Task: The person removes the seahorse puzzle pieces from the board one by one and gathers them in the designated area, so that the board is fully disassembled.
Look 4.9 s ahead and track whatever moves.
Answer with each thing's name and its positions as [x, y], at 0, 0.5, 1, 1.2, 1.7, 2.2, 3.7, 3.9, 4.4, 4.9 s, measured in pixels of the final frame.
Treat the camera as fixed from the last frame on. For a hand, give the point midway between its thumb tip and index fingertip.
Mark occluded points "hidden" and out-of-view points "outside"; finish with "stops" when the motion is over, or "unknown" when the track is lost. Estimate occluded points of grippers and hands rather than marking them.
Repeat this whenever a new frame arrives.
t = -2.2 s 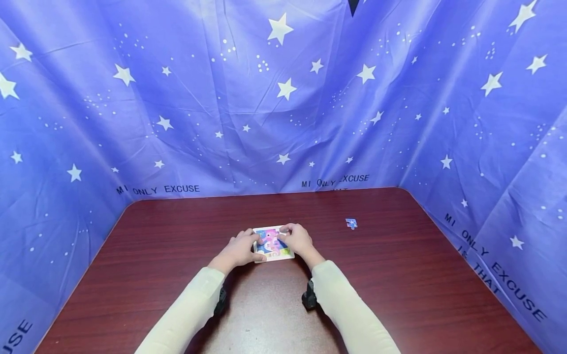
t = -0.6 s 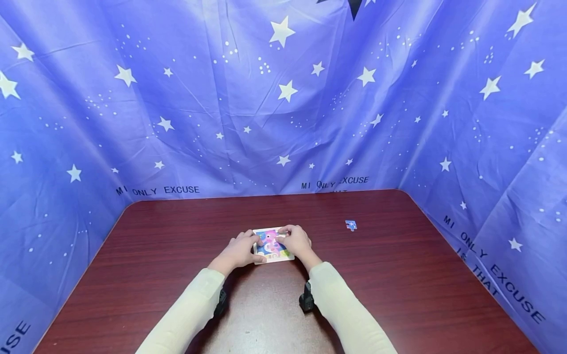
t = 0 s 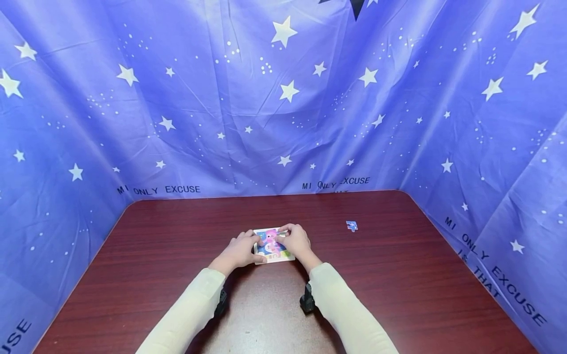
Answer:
pink puzzle piece: [272, 235] [272, 234] [272, 234] [272, 234] [274, 233] [277, 231] [298, 228] [301, 228] [309, 226] [315, 226]
right hand: [280, 236] [280, 236] [280, 235] [280, 235] [282, 234] [286, 233] [307, 231] [310, 231] [318, 230] [325, 229]

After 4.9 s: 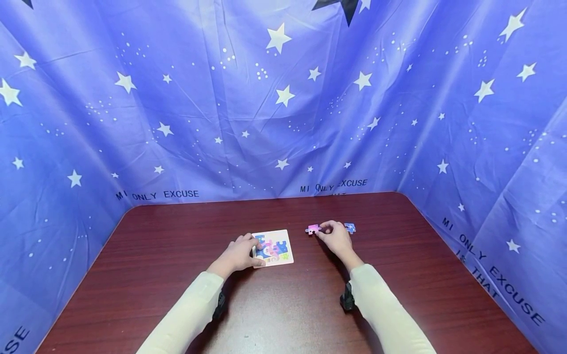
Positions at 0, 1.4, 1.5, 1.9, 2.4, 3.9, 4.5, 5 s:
pink puzzle piece: [313, 228] [332, 227] stops
right hand: [323, 231] [343, 230] stops

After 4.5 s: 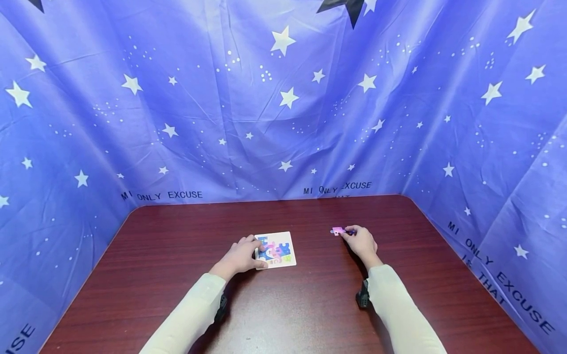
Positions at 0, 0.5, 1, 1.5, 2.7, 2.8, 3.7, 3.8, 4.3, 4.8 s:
right hand: [349, 232] [349, 233] [347, 232] [328, 234] [290, 240] [287, 240] [275, 243] [273, 244] [270, 245] [269, 245]

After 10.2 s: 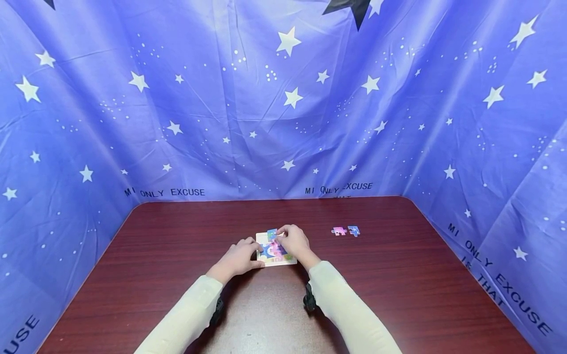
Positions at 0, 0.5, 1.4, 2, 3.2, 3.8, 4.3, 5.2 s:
blue and green puzzle piece: [272, 234] [275, 234] [283, 234] [288, 234] [299, 235] [304, 235] [309, 234] [317, 233]
right hand: [280, 237] [283, 237] [291, 237] [296, 238] [307, 238] [313, 238] [318, 237] [327, 237]

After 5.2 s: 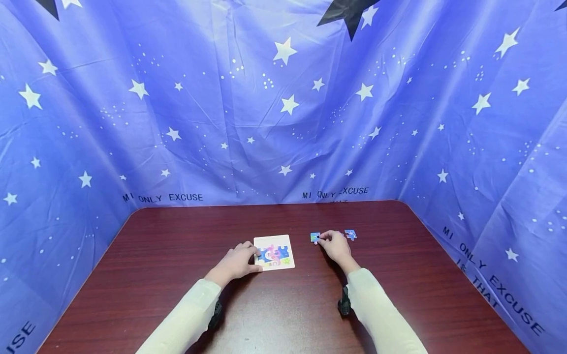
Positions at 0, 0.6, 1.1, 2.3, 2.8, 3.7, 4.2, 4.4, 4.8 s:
right hand: [324, 241] [325, 239] [326, 238] [326, 238] [326, 239] [326, 239] [323, 240] [319, 240] [309, 244]

